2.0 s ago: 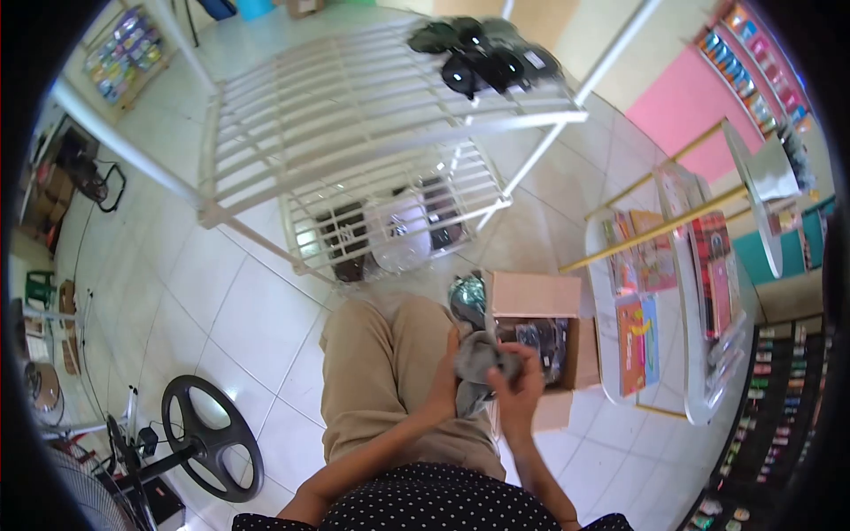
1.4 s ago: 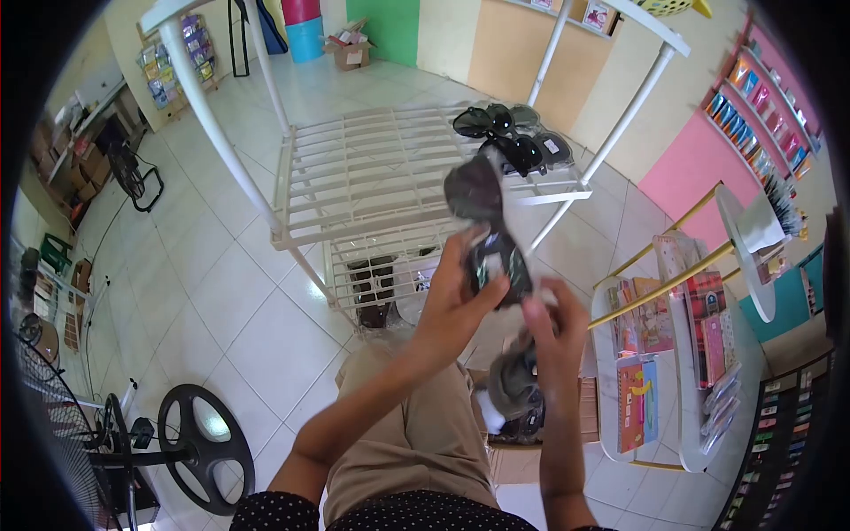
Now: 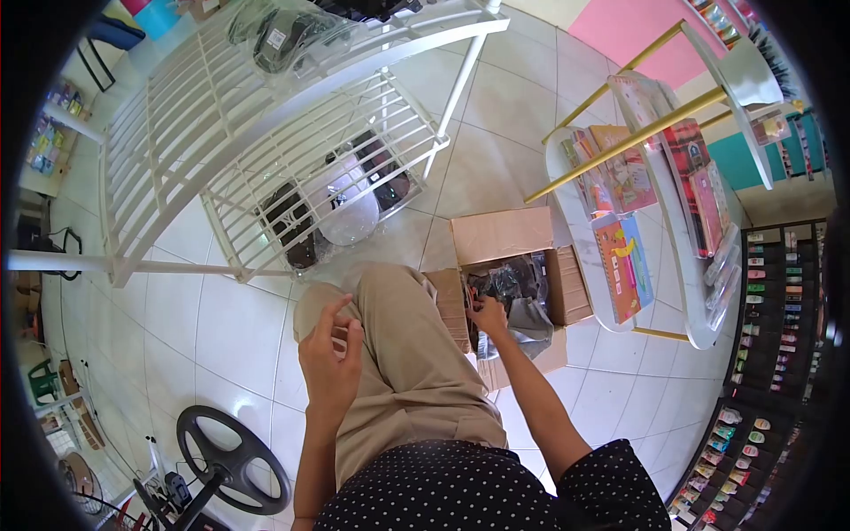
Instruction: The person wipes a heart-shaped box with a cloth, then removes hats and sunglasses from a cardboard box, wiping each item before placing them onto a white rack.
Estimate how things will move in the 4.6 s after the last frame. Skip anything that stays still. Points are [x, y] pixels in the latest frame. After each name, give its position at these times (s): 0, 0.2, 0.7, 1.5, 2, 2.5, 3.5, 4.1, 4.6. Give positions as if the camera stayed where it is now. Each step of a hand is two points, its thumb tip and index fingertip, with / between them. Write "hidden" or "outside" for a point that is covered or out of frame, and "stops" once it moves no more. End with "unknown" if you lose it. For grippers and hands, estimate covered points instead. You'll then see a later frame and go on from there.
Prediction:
grey cloth: [526, 329] [525, 328] [502, 369] [502, 353] [410, 318] [451, 317] [430, 176] [427, 181] [390, 238]
orange spiky sunglasses: hidden hidden [482, 305] [411, 318] [396, 307] [380, 294] [392, 110] [388, 109] [378, 105]
cream-framed sunglasses: hidden hidden [471, 317] [383, 315] [371, 319] [352, 303] [352, 276] [349, 271] [363, 259]
left hand: [352, 322]/[348, 298] [359, 321]/[356, 299] [479, 316]/[467, 294] [417, 314]/[416, 303] [394, 316]/[387, 304] [378, 295]/[374, 281] [366, 261]/[363, 246] [360, 257]/[361, 246] [344, 256]/[360, 235]
right hand: [468, 313]/[477, 302] [470, 310]/[478, 303] [487, 324]/[493, 312] [531, 308]/[517, 269] [414, 311]/[392, 293] [476, 307]/[470, 302] [412, 117]/[422, 112] [411, 120]/[426, 110] [402, 231]/[401, 190]

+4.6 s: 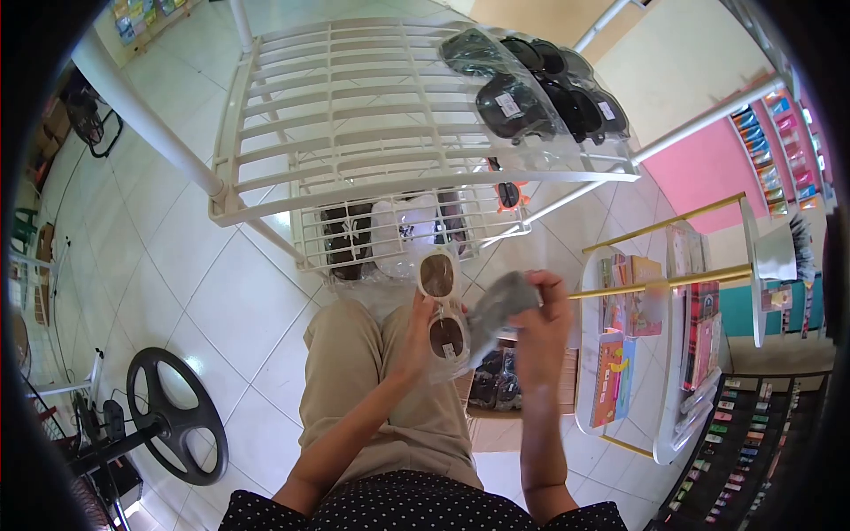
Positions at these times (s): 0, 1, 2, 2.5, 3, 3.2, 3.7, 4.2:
grey cloth: [499, 307] [482, 362] [484, 281] [510, 276] [511, 301] [502, 285] [529, 271] [495, 278]
cream-framed sunglasses: [442, 307] [457, 262] [483, 196] [488, 228] [488, 231] [495, 213] [497, 228] [491, 199]
left hand: [430, 298]/[445, 285] [443, 245]/[463, 243] [485, 198]/[480, 202] [486, 235]/[470, 206] [496, 227]/[491, 217] [486, 187]/[482, 183] [478, 218]/[474, 188] [475, 175]/[474, 174]
right hand: [511, 306]/[523, 274] [488, 326]/[498, 310] [503, 221]/[513, 211] [532, 246]/[531, 237] [535, 235]/[539, 220] [505, 242]/[517, 227] [534, 227]/[532, 216] [511, 227]/[523, 209]

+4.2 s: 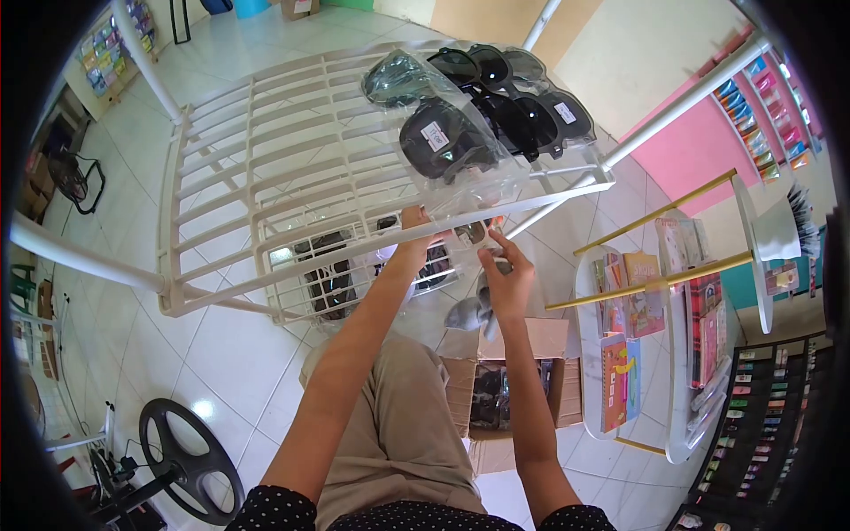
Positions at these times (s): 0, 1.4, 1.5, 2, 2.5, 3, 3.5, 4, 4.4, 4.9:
grey cloth: [471, 309] [505, 437] [514, 457] [481, 468] [444, 412] [473, 496] [453, 274] [559, 436] [495, 452] [517, 466]
cream-framed sunglasses: [458, 226] [453, 209] stops
dark sunglasses in plastic sleeve: hidden [516, 392] [520, 397] [492, 380] [451, 382] [424, 323] [388, 113] stops
black sunglasses with protruding arm: hidden hidden hidden hidden hidden hidden hidden hidden [490, 388] [503, 419]
left hand: [439, 202]/[440, 199] [400, 406]/[396, 390] [428, 421]/[422, 393] [489, 409]/[475, 361] [450, 418]/[434, 369] [363, 342]/[387, 270] [372, 118]/[334, 96] [339, 152]/[295, 100] [412, 382]/[414, 348] [447, 421]/[439, 388]
right hand: [482, 254]/[494, 232] [498, 416]/[520, 409] [501, 426]/[522, 415] [475, 438]/[489, 401] [472, 426]/[453, 427] [480, 426]/[489, 417] [434, 161]/[458, 155] [567, 409]/[572, 398] [480, 415]/[496, 409] [498, 434]/[504, 432]

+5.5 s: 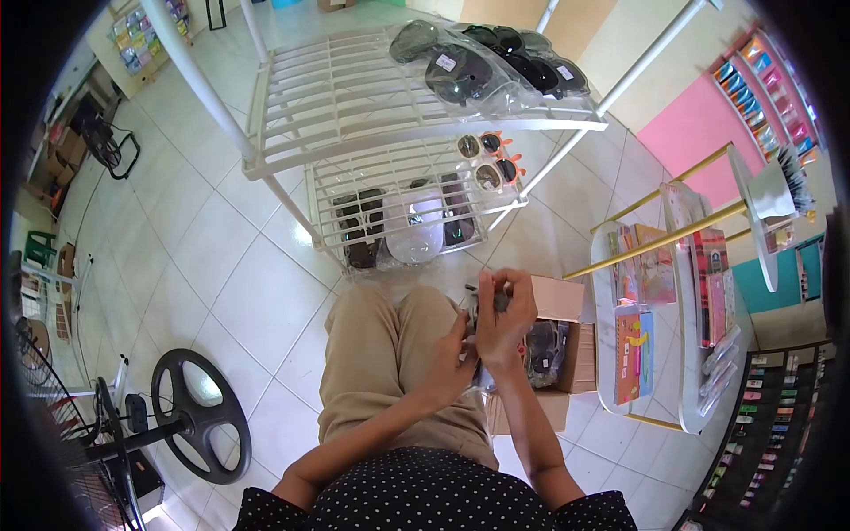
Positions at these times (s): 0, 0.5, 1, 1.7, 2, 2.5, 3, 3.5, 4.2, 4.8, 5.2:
grey cloth: [489, 319] [488, 343] [504, 231] [533, 381] [520, 395] [530, 401] [478, 303] [499, 314] [468, 234] [516, 317] [497, 206]
black sunglasses with protruding arm: [474, 335] [465, 239] [461, 170] [461, 171] [461, 171] [461, 171] [461, 171] [461, 171] [461, 175] [440, 169] [396, 78]
blue bear-ear sunglasses: [498, 353] [498, 353] [498, 353] [498, 353] [499, 350] [517, 342] [490, 294] [477, 308] [398, 306] [376, 305] [372, 312]
left hand: [473, 348]/[471, 305] [457, 240]/[435, 204] [458, 165]/[445, 175] [410, 283]/[403, 260] [405, 297]/[400, 274] [504, 354]/[502, 337] [487, 335]/[484, 296] [480, 330]/[470, 292] [407, 320]/[397, 295] [386, 317]/[377, 291] [383, 322]/[370, 291]
right hand: [486, 279]/[495, 284] [488, 275]/[494, 265] [489, 178]/[494, 172] [520, 372]/[528, 372] [492, 368]/[509, 368] [520, 367]/[522, 370] [495, 295]/[499, 290] [505, 281]/[511, 278] [463, 200]/[489, 185] [498, 155]/[523, 153] [474, 69]/[494, 72]

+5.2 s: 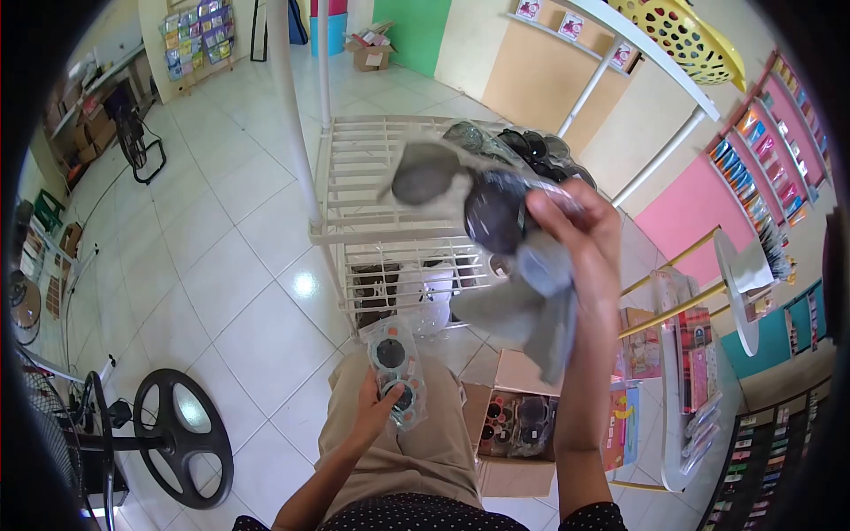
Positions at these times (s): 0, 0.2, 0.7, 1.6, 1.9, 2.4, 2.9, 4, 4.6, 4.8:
grey cloth: [529, 305] [485, 261] [510, 286] [504, 315] [528, 381] [480, 261] [562, 286] [529, 267] [527, 254] [518, 247]
cream-framed sunglasses: [498, 262] [498, 262] [498, 262] [498, 261] [502, 312] [432, 156] hidden hidden hidden hidden
black sunglasses with protruding arm: [464, 192] [449, 152] [452, 170] [466, 177] [466, 177] [466, 177] [466, 177] [466, 177] [459, 180] [463, 165]
blue bear-ear sunglasses: [394, 374] [398, 372] [399, 372] [397, 368] [382, 371] [381, 345] [419, 160] [436, 128] [411, 120] [409, 119]
left hand: [402, 384]/[392, 356] [405, 384]/[395, 357] [407, 384]/[400, 362] [403, 381]/[395, 360] [388, 382]/[380, 361] [386, 357]/[391, 332] [418, 150]/[423, 140] [439, 115]/[449, 121] [405, 109]/[428, 110] [403, 107]/[425, 106]
right hand: [526, 201]/[538, 204] [487, 159]/[498, 170] [496, 184]/[520, 184] [505, 269]/[515, 271] [534, 339]/[543, 336] [466, 176]/[479, 180] [505, 177]/[524, 172] [493, 204]/[507, 192] [496, 182]/[499, 175] [498, 163]/[498, 156]

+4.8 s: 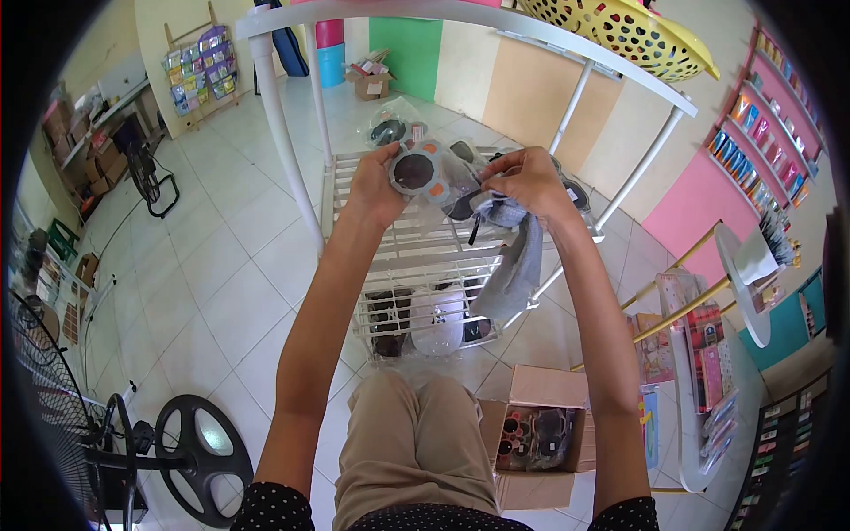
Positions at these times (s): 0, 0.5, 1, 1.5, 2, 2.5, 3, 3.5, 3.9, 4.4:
grey cloth: [513, 265] [514, 274] [501, 270] [495, 283] [502, 290] [534, 272] [497, 337] [492, 404] [504, 350] [520, 346]
black sunglasses with protruding arm: [454, 194] [452, 205] [471, 209] [468, 204] [466, 199] [464, 195] [464, 195] [464, 195] [464, 195] hidden
blue bear-ear sunglasses: [404, 153] [406, 158] [413, 161] [426, 170] [420, 182] [405, 186] [470, 368] [470, 331] [503, 280] [503, 275]
left hand: [396, 144]/[416, 140] [396, 149]/[415, 142] [400, 153]/[419, 143] [413, 165]/[427, 152] [408, 175]/[424, 168] [393, 177]/[412, 168] [462, 361]/[466, 341] [457, 320]/[458, 311] [502, 271]/[494, 269] [487, 282]/[477, 274]
right hand: [487, 188]/[487, 181] [481, 207]/[483, 193] [493, 194]/[490, 179] [492, 194]/[490, 180] [488, 207]/[491, 191] [501, 208]/[510, 205] [526, 350]/[518, 341] [514, 378]/[518, 363] [526, 298]/[525, 295] [548, 318]/[551, 314]

